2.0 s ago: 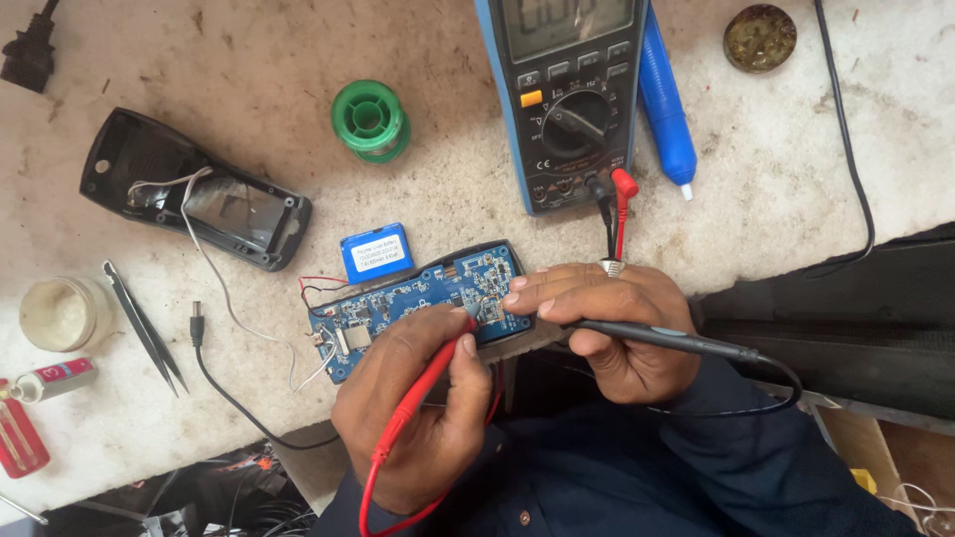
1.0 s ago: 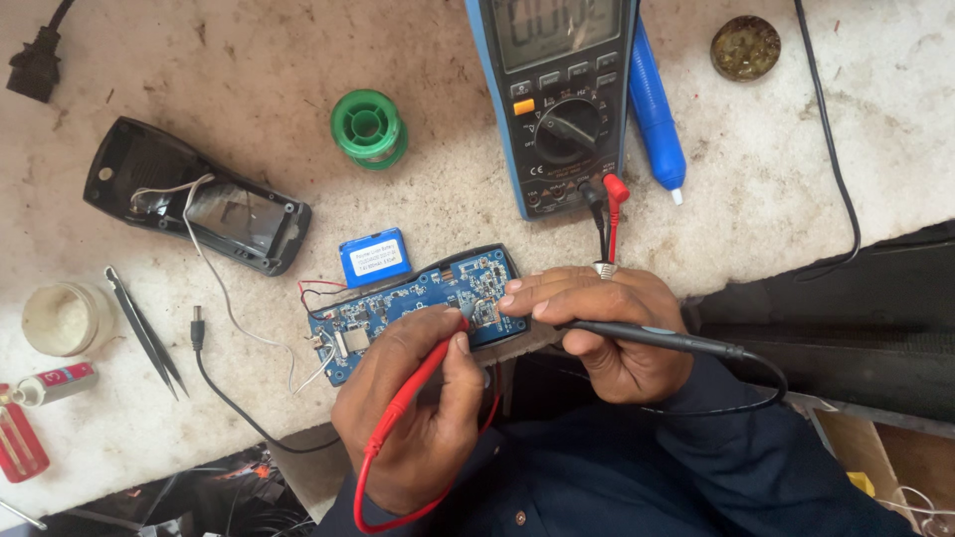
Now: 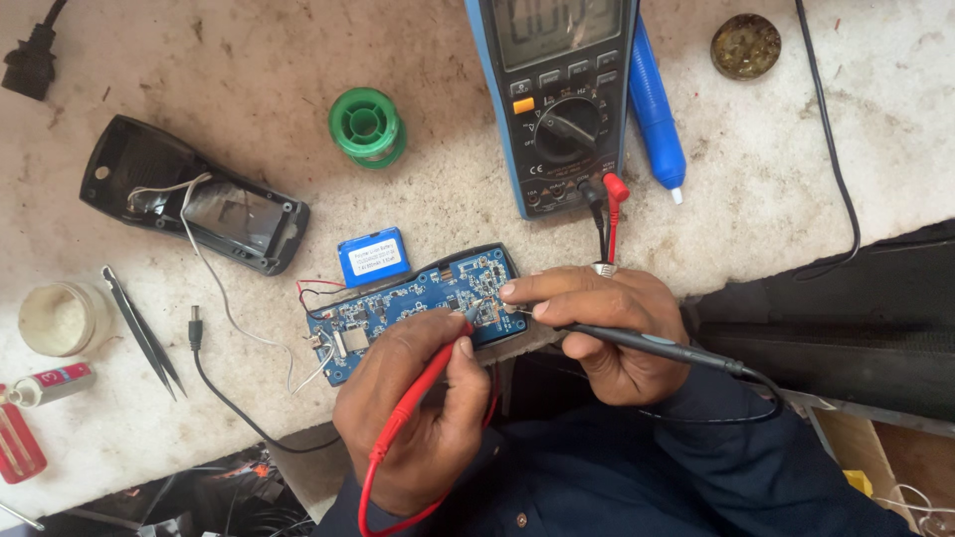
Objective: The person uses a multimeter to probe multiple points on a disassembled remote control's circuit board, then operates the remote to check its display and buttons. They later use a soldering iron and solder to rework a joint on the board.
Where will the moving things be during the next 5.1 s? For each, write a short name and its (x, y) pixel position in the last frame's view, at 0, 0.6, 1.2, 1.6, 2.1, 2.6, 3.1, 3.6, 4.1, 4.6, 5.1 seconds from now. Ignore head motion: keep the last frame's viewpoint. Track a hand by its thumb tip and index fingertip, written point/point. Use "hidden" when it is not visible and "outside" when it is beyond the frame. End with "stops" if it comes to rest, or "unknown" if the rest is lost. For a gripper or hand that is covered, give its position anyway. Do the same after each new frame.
red multimeter probe: (419, 389) (417, 385) (427, 385) (431, 386) (432, 383) (413, 361) (409, 325) (420, 302) (390, 352) (424, 360) (428, 358)
left hand: (463, 337)/(453, 320) (461, 337)/(454, 321) (465, 337)/(460, 318) (469, 336)/(461, 315) (470, 334)/(462, 313) (456, 323)/(448, 304) (456, 304)/(451, 296) (466, 290)/(459, 284) (436, 306)/(430, 289) (466, 318)/(457, 299) (468, 317)/(459, 298)

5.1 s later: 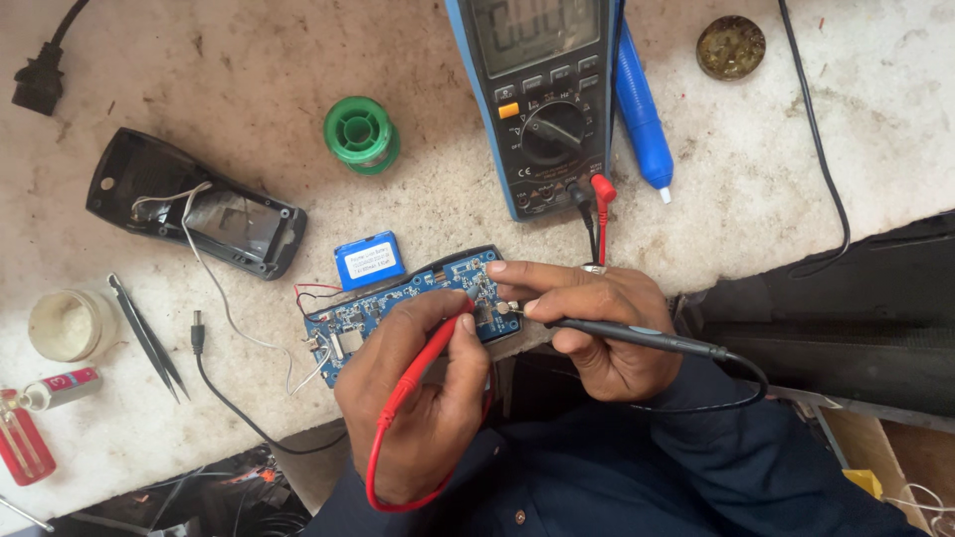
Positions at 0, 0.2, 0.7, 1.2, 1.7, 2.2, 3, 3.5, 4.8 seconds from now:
red multimeter probe: (425, 359) (429, 360) (408, 329) (263, 301) (178, 365) (241, 352) (254, 353) (262, 354) (265, 355)
black multimeter probe: (628, 334) (628, 334) (645, 291) (673, 265) (607, 316) (444, 307) (446, 319) (444, 322) (461, 336)
remote control with exposed blue circuit board: (413, 313) (413, 313) (426, 305) (370, 267) (260, 283) (324, 284) (329, 291) stops
blue battery pack with white label: (369, 260) (369, 260) (369, 260) (374, 269) (377, 277) stops
left hand: (464, 319)/(455, 300) (465, 320)/(457, 298) (448, 374)/(438, 312) (398, 369)/(341, 287) (183, 342)/(269, 226) (236, 343)/(323, 221) (266, 350)/(334, 232) (272, 357)/(337, 237) (278, 357)/(334, 237)
right hand: (557, 347)/(534, 309) (556, 347)/(534, 308) (616, 308)/(570, 276) (630, 286)/(583, 264) (534, 305)/(518, 300) (392, 332)/(397, 321) (401, 343)/(406, 329) (400, 343)/(403, 326) (400, 371)/(404, 329)

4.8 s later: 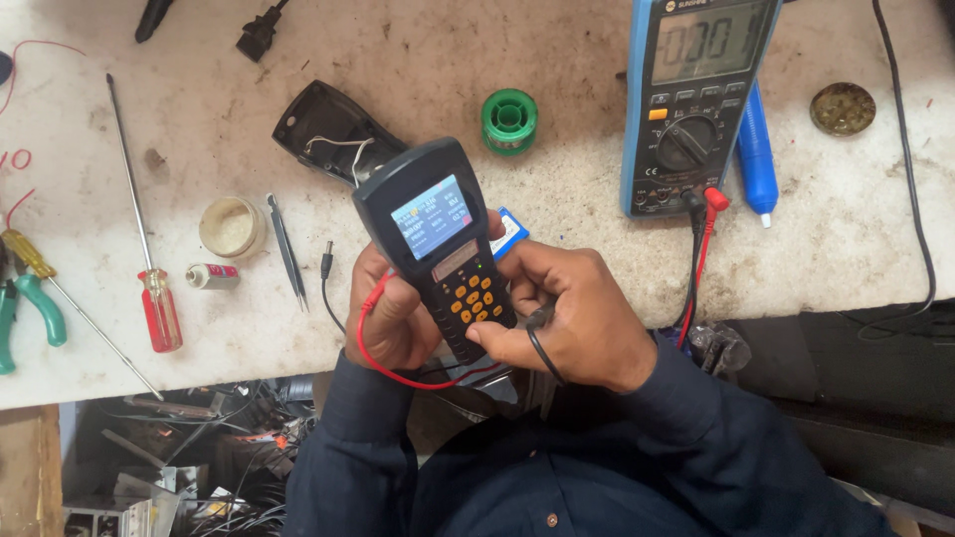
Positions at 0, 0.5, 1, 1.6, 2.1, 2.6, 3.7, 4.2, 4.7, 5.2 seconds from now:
red multimeter probe: (380, 286) (382, 289) (388, 291) (379, 290) (380, 292) (441, 264) (450, 377) (445, 380) (495, 401) (472, 402)
black multimeter probe: (540, 316) (540, 318) (533, 323) (527, 327) (525, 329) (700, 364) (747, 304) (713, 296) (720, 309) (724, 302)
remote control with exposed blue circuit board: (440, 251) (443, 255) (448, 259) (439, 258) (438, 257) (520, 267) stops
blue battery pack with white label: (509, 230) (509, 230) (509, 230) (509, 230) (509, 230) (505, 225) (466, 216) stops
left hand: (401, 285)/(452, 205) (406, 289)/(458, 210) (417, 297)/(458, 214) (406, 293)/(451, 215) (407, 298)/(453, 219) (508, 346)/(492, 272) (491, 335)/(477, 290) (480, 355)/(475, 323) (528, 378)/(525, 335) (525, 373)/(508, 347)
right hand: (479, 335)/(489, 299) (478, 339)/(495, 299) (477, 339)/(491, 298) (473, 342)/(493, 299) (476, 342)/(506, 309) (702, 315)/(617, 276) (669, 302)/(662, 276) (639, 303)/(635, 274) (638, 307)/(631, 284) (649, 306)/(641, 282)

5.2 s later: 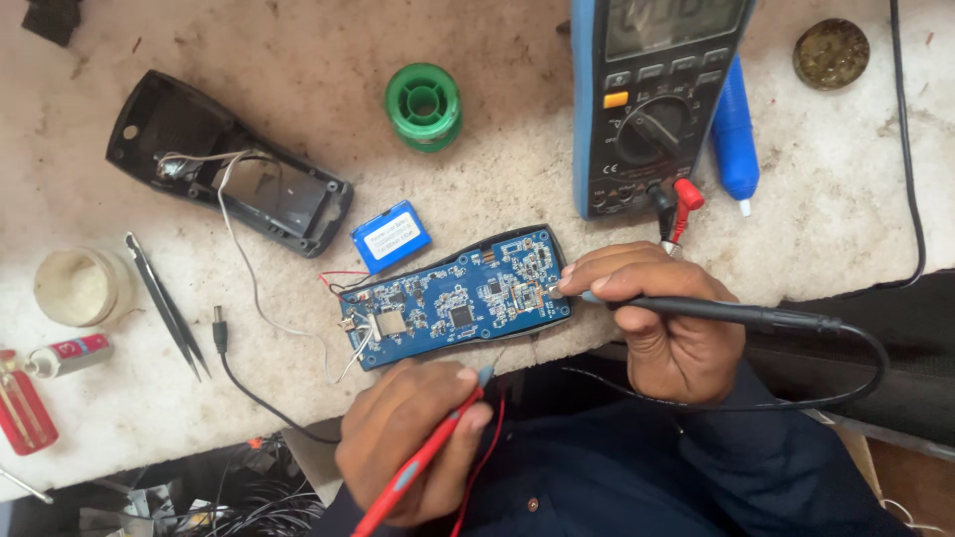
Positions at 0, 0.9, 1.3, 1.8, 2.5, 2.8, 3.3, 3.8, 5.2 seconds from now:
red multimeter probe: (430, 447) (426, 428) (408, 429) (433, 426) (429, 426) (422, 422) (426, 415) (426, 413) (288, 420)
left hand: (487, 400)/(464, 377) (469, 365)/(457, 351) (455, 369)/(440, 350) (471, 369)/(462, 348) (466, 369)/(459, 349) (462, 369)/(452, 350) (463, 366)/(455, 346) (461, 364)/(453, 345) (332, 349)/(323, 331)

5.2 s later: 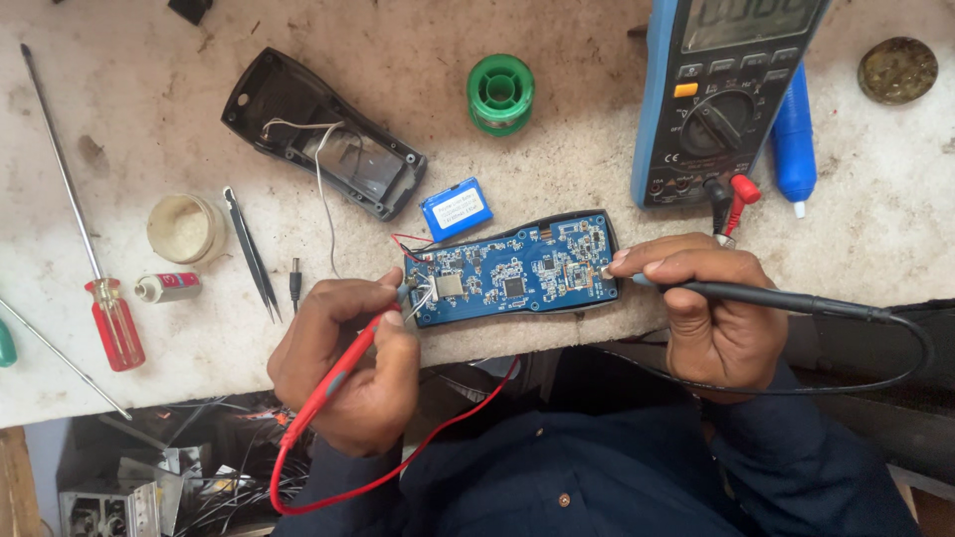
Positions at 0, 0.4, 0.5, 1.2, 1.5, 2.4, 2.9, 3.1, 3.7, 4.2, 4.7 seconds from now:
red multimeter probe: (340, 371) (376, 368) (382, 367) (363, 262) (353, 263) (358, 266) (374, 264) (367, 264) (369, 263) (358, 326) (450, 387)
black multimeter probe: (751, 295) (750, 297) (745, 298) (726, 300) (721, 301) (719, 300) (727, 300) (726, 300) (723, 300) (721, 296) (733, 297)
left hand: (385, 313)/(380, 294) (408, 308)/(404, 286) (409, 307)/(404, 284) (416, 260)/(396, 246) (408, 260)/(390, 248) (408, 259)/(391, 244) (418, 259)/(402, 245) (416, 259)/(398, 247) (415, 258)/(398, 247) (411, 266)/(386, 247) (477, 326)/(461, 303)
right hand: (669, 295)/(664, 269) (666, 298)/(662, 272) (664, 297)/(660, 271) (644, 300)/(640, 276) (639, 301)/(635, 276) (639, 296)/(633, 274) (642, 299)/(638, 275) (642, 299)/(637, 275) (640, 298)/(636, 274) (642, 298)/(637, 274) (656, 299)/(647, 273)

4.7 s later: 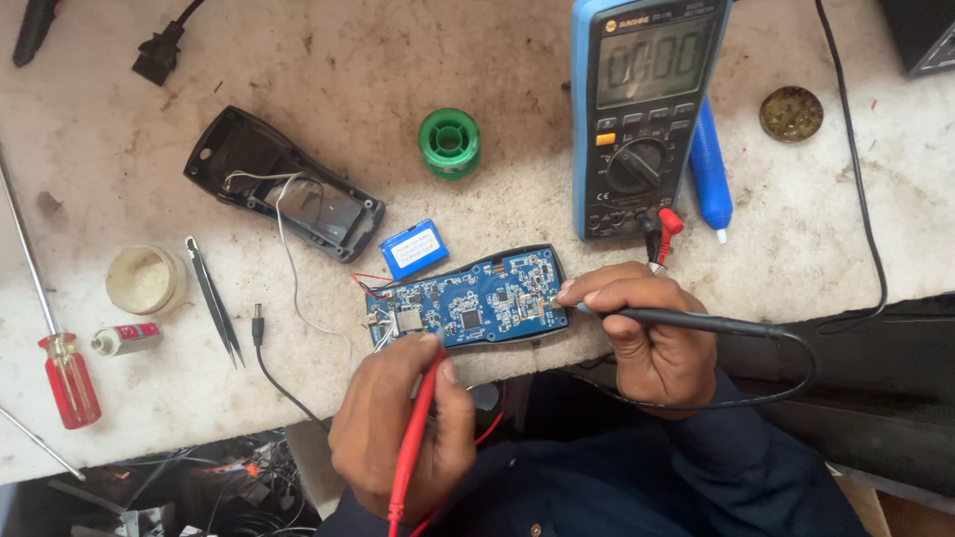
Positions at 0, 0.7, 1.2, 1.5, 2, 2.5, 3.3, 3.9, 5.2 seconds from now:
red multimeter probe: (416, 422) (385, 440) (396, 386) (393, 380) (390, 372) (383, 368) (377, 367) (368, 375) (336, 347)
left hand: (442, 360)/(425, 339) (413, 377)/(395, 359) (428, 330)/(406, 317) (429, 325)/(409, 313) (429, 323)/(410, 310) (419, 320)/(404, 309) (416, 321)/(400, 312) (410, 324)/(393, 313) (401, 315)/(392, 309)

